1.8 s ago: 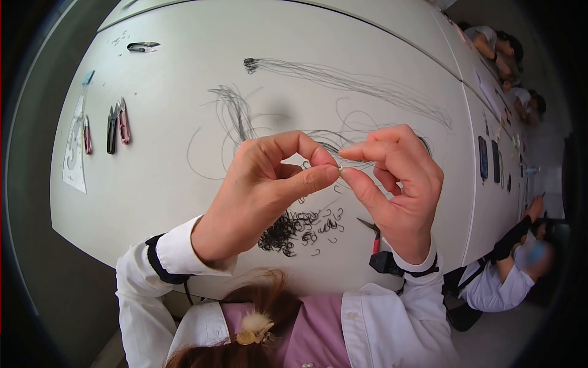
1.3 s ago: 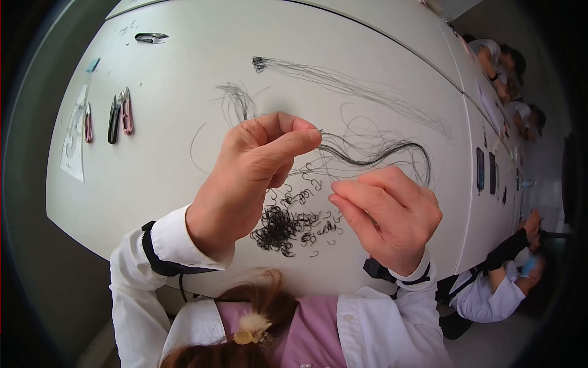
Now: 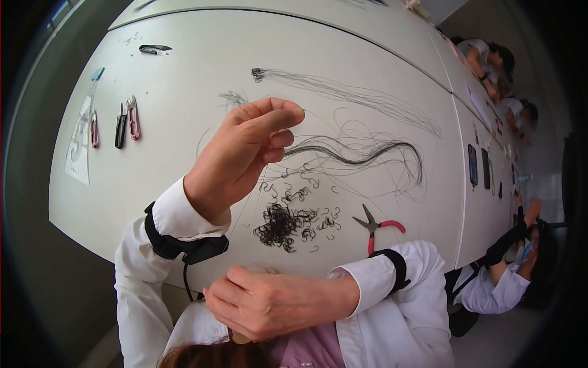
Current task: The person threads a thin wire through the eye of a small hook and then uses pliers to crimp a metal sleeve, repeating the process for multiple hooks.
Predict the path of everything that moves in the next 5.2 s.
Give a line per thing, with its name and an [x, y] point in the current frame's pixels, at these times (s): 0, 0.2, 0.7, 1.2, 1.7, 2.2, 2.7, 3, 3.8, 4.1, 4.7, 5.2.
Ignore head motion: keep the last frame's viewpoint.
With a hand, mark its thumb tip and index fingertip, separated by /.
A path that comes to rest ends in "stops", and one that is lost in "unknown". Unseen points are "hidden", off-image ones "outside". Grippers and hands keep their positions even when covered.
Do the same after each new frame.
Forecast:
small black fishing hook: [303, 110] [330, 131] [348, 158] [345, 158] [343, 161] [339, 164] [342, 165] [340, 164] [338, 164] [336, 165] [341, 162] [340, 167]
thin dark wire: [246, 202] [342, 137] [352, 158] [348, 158] [345, 161] [342, 165] [345, 165] [343, 164] [340, 165] [339, 165] [343, 161] [343, 166]
left hand: [296, 110]/[298, 118] [323, 136]/[315, 135] [328, 164]/[331, 157] [331, 165]/[330, 158] [330, 169]/[329, 161] [329, 173]/[325, 164] [329, 174]/[329, 166] [330, 173]/[328, 166] [331, 171]/[323, 169] [328, 174]/[321, 171] [331, 173]/[328, 167] [324, 176]/[319, 171]
right hand: [234, 309]/[222, 289] [259, 295]/[259, 279] [359, 175]/[361, 156] [357, 166]/[360, 157] [355, 168]/[357, 156] [353, 170]/[352, 156] [357, 171]/[355, 158] [356, 171]/[352, 157] [352, 172]/[348, 157] unknown

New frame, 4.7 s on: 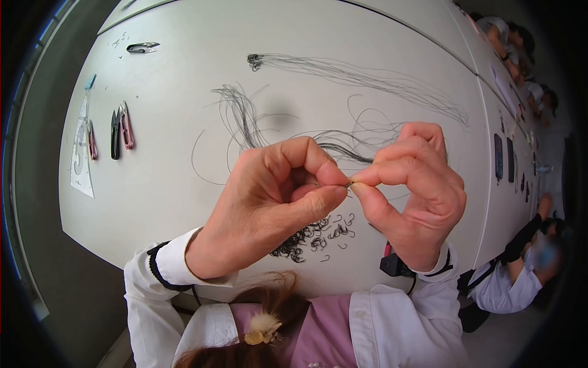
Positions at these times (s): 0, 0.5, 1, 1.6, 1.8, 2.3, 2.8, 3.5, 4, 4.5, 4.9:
red-handled pliers: [388, 247] [388, 247] [388, 247] [388, 247] [388, 247] [388, 247] [388, 247] [388, 247] [388, 247] [393, 248] [477, 242]
small black fishing hook: [350, 183] [348, 191] [351, 187] [347, 188] [347, 188] [349, 191] [352, 191] [345, 195] [334, 181] [340, 195] [343, 200]
thin dark wire: [354, 182] [352, 190] [354, 187] [351, 187] [351, 187] [353, 190] [356, 190] [348, 191] [352, 183] [359, 195] [362, 202]
left hand: [337, 200]/[332, 192] [327, 204]/[320, 200] [329, 204]/[327, 196] [331, 203]/[325, 196] [328, 201]/[325, 196] [330, 201]/[326, 196] [335, 198]/[330, 191] [321, 195]/[324, 195] [311, 186]/[315, 186] [319, 199]/[321, 195] [321, 197]/[320, 199]
right hand: [365, 189]/[367, 181] [364, 197]/[365, 189] [363, 190]/[368, 186] [352, 194]/[362, 181] [357, 190]/[362, 180] [360, 190]/[368, 186] [362, 192]/[370, 192] [352, 188]/[362, 180] [395, 262]/[411, 221] [390, 246]/[392, 236] [460, 230]/[446, 216]

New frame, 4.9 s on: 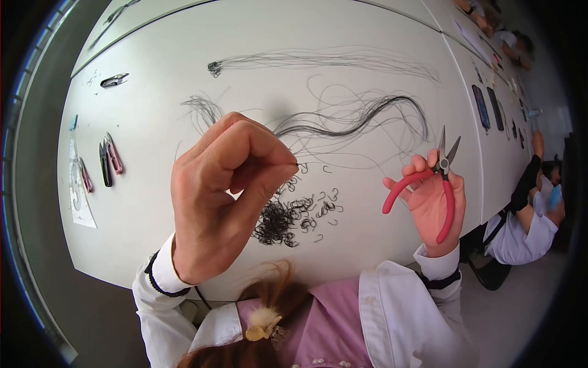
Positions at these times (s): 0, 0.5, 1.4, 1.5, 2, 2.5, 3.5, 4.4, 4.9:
red-handled pliers: [441, 169] [375, 180] [367, 170] [369, 170] [476, 124] [501, 136] [381, 212] [350, 222] [350, 222]
small black fishing hook: [298, 166] [286, 158] [296, 166] [296, 167] [269, 156] [266, 158] [258, 163] [279, 185] [279, 183]
thin dark wire: [317, 164] [307, 161] [304, 165] [306, 166] [378, 118] [396, 133] [306, 156] [292, 183] [282, 182]
left hand: [278, 168]/[273, 168] [285, 169]/[269, 163] [284, 175]/[272, 175] [282, 174]/[272, 174] [251, 164]/[244, 163] [243, 174]/[235, 174] [259, 175]/[238, 165] [275, 196]/[252, 154] [277, 191]/[253, 150]
right hand: [445, 179]/[426, 168] [389, 201]/[370, 176] [386, 170]/[375, 155] [392, 168]/[379, 154] [478, 141]/[478, 125] [502, 146]/[502, 137] [374, 233]/[384, 204] [325, 190]/[314, 165] [312, 176]/[290, 170]

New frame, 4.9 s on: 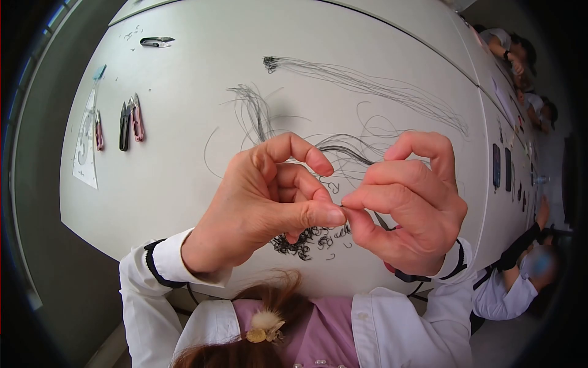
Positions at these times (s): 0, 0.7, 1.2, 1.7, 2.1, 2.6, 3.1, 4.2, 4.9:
left hand: [343, 216]/[321, 168] [341, 215]/[314, 164] [344, 213]/[311, 165] [343, 218]/[307, 160] [344, 220]/[309, 163] [334, 225]/[312, 172] [324, 225]/[314, 183] [328, 217]/[326, 189] [333, 220]/[330, 205]
right hand: [365, 206]/[357, 198] [361, 205]/[361, 193] [364, 209]/[358, 206] [356, 212]/[360, 199] [360, 209]/[360, 202] [360, 214]/[362, 204] [349, 218]/[354, 207] [353, 215]/[356, 203] [353, 211]/[357, 205]

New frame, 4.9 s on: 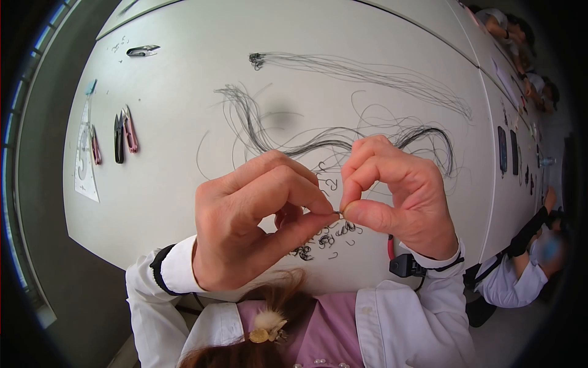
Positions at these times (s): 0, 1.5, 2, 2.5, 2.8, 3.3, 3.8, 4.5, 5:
small black fishing hook: [337, 213] [333, 208] [338, 211] [334, 204] [334, 205] [328, 202] [330, 205] [331, 201] [329, 199]
thin dark wire: [343, 213] [337, 207] [341, 210] [340, 203] [340, 204] [335, 201] [335, 204] [334, 201] [334, 199]
left hand: [325, 225]/[318, 211] [308, 212]/[318, 207] [319, 215]/[320, 204] [328, 218]/[320, 214] [329, 218]/[320, 214] [317, 214]/[310, 212] [322, 214]/[311, 216] [319, 212]/[310, 215] [318, 210]/[310, 210]
right hand: [346, 216]/[350, 208] [341, 214]/[352, 197] [345, 217]/[356, 204] [344, 205]/[353, 198] [343, 205]/[351, 198] [341, 215]/[347, 202] [344, 205]/[347, 198] [348, 203]/[347, 193] [350, 205]/[346, 190]

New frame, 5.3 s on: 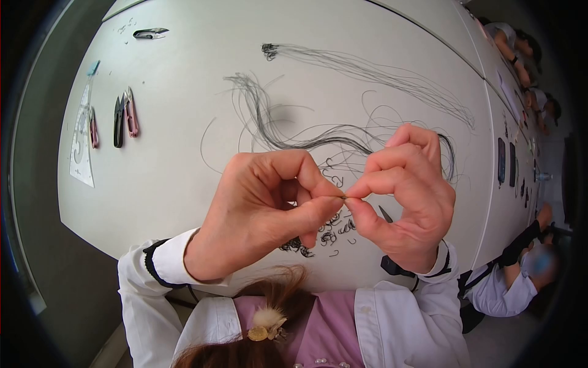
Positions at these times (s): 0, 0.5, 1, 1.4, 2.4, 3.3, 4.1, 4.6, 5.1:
small black fishing hook: [344, 197] [346, 198] [347, 201] [350, 203] [300, 109] [275, 48] hidden hidden hidden
thin dark wire: [348, 197] [351, 198] [353, 202] [358, 205] [388, 142] [385, 75] hidden hidden hidden
left hand: [335, 208]/[324, 208] [333, 206]/[327, 203] [336, 209]/[329, 205] [344, 213]/[337, 205] [301, 103]/[287, 115] [269, 53]/[269, 53] [296, 77]/[275, 88] [326, 150]/[312, 148] [330, 184]/[329, 179]
right hand: [357, 199]/[359, 189] [358, 207]/[365, 194] [363, 208]/[369, 198] [367, 201]/[374, 196] [411, 152]/[415, 154] [453, 114]/[453, 105] [366, 179]/[372, 183] [367, 183]/[374, 181] [389, 195]/[394, 195]

